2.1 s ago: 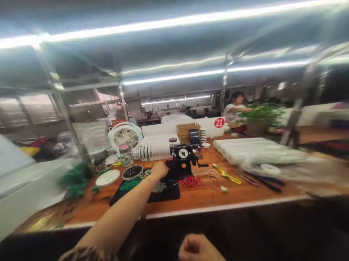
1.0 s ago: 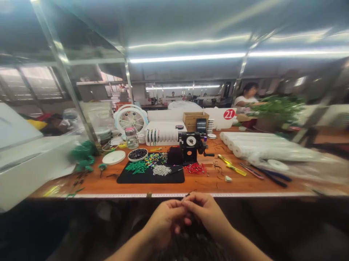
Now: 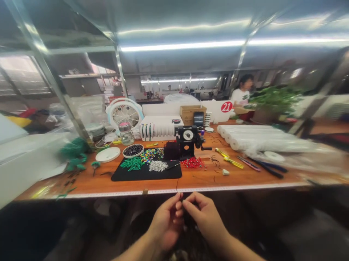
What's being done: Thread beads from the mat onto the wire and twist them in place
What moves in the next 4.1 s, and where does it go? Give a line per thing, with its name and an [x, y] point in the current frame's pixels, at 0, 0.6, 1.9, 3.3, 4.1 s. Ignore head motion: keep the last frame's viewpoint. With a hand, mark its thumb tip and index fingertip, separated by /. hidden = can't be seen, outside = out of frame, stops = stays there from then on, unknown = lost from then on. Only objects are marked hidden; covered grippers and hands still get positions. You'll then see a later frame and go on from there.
left hand: [179, 194]/[176, 206] [180, 194]/[176, 206] [183, 195]/[178, 209] [182, 199]/[180, 209] [183, 206]/[178, 220]
right hand: [183, 201]/[184, 209] [183, 200]/[185, 210] [184, 200]/[187, 210] [189, 207]/[196, 217] [182, 213]/[188, 225]

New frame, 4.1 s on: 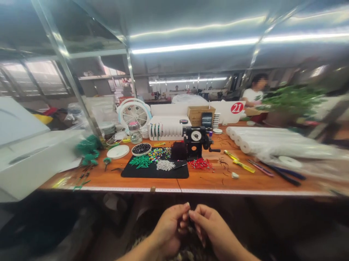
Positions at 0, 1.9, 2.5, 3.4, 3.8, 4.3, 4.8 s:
short thin black wire: [179, 188] [233, 178] [199, 180] [186, 182] [180, 183] [186, 184] [191, 181]
left hand: [189, 204]/[184, 217] [214, 162]/[214, 164] [204, 195]/[196, 198] [186, 193]/[184, 192] [192, 204]/[186, 200] [192, 200]/[188, 204] [192, 198]/[190, 201]
right hand: [189, 211]/[195, 223] [234, 188]/[235, 198] [202, 193]/[200, 201] unknown

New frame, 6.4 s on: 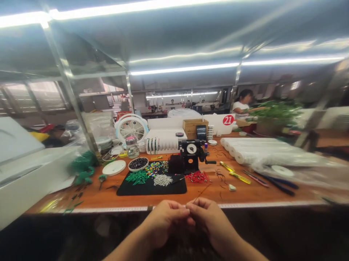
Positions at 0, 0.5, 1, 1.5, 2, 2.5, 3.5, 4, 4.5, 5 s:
short thin black wire: [202, 192] [199, 191] [206, 177] hidden hidden hidden hidden hidden hidden hidden
clear line with small beads: [187, 207] [187, 207] [180, 206] [178, 200] [184, 204] [192, 201] [193, 188] stops
left hand: [190, 211]/[190, 217] [183, 206]/[185, 209] [180, 199]/[178, 201] [177, 196]/[177, 197] [183, 197]/[184, 199] unknown
right hand: [187, 204]/[189, 212] [186, 196]/[192, 211] [203, 184]/[202, 190] [209, 195]/[207, 194] [199, 195]/[201, 200] [193, 213]/[193, 219] [194, 186]/[193, 190] stops

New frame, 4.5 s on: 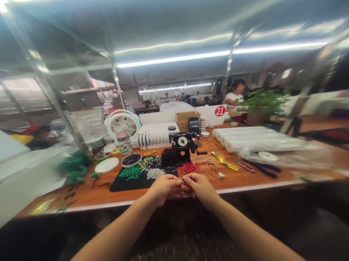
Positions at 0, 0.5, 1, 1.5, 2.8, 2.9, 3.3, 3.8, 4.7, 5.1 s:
clear line with small beads: [183, 181] [182, 180] [186, 180] [186, 189] [182, 195] stops
left hand: [185, 181]/[182, 183] [183, 183]/[182, 186] [184, 181]/[181, 185] [182, 180]/[179, 182] [180, 182]/[177, 184] [180, 182]/[177, 185] [181, 186]/[179, 187] stops
right hand: [183, 178]/[183, 183] [185, 179]/[184, 181] [200, 177]/[201, 181] [202, 189]/[202, 194] [189, 193]/[188, 196] stops

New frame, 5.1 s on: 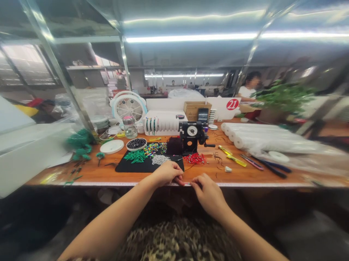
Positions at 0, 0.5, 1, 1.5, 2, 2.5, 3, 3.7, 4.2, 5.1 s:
clear line with small beads: [187, 183] [187, 184] [187, 184] [187, 184] [187, 172] [186, 168] [186, 168] [188, 168] [187, 168] [181, 173]
left hand: [184, 174]/[183, 175] [184, 174]/[183, 174] [183, 174]/[183, 175] [183, 175]/[183, 175] [188, 170]/[183, 171] [188, 169]/[183, 171] [188, 169]/[183, 171] [190, 166]/[189, 167] [189, 167]/[189, 167] [181, 167]/[182, 168]
right hand: [194, 182]/[193, 185] [195, 183]/[193, 186] [195, 183]/[193, 186] [195, 183]/[192, 186] [194, 171]/[191, 175] [193, 167]/[190, 170] [193, 164]/[189, 167] [186, 170]/[182, 170] [185, 170]/[184, 173] [181, 178]/[176, 180]

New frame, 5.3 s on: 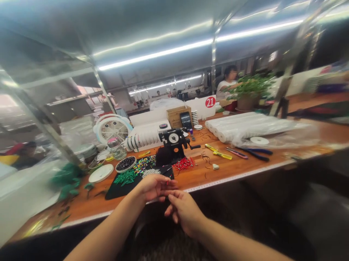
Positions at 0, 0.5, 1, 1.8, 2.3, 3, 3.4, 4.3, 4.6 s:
clear line with small beads: [171, 188] [174, 181] [175, 172] [176, 172] [176, 180] [172, 183] stops
left hand: [169, 180]/[175, 183] [168, 178]/[168, 177] [172, 176]/[171, 176] [174, 176]/[173, 176] [175, 179]/[175, 177] stops
right hand: [165, 192]/[163, 196] [175, 179]/[174, 186] [183, 161]/[182, 167] [185, 161]/[186, 167] [174, 186]/[173, 186] [168, 187]/[166, 188] [166, 184]/[167, 190] stops

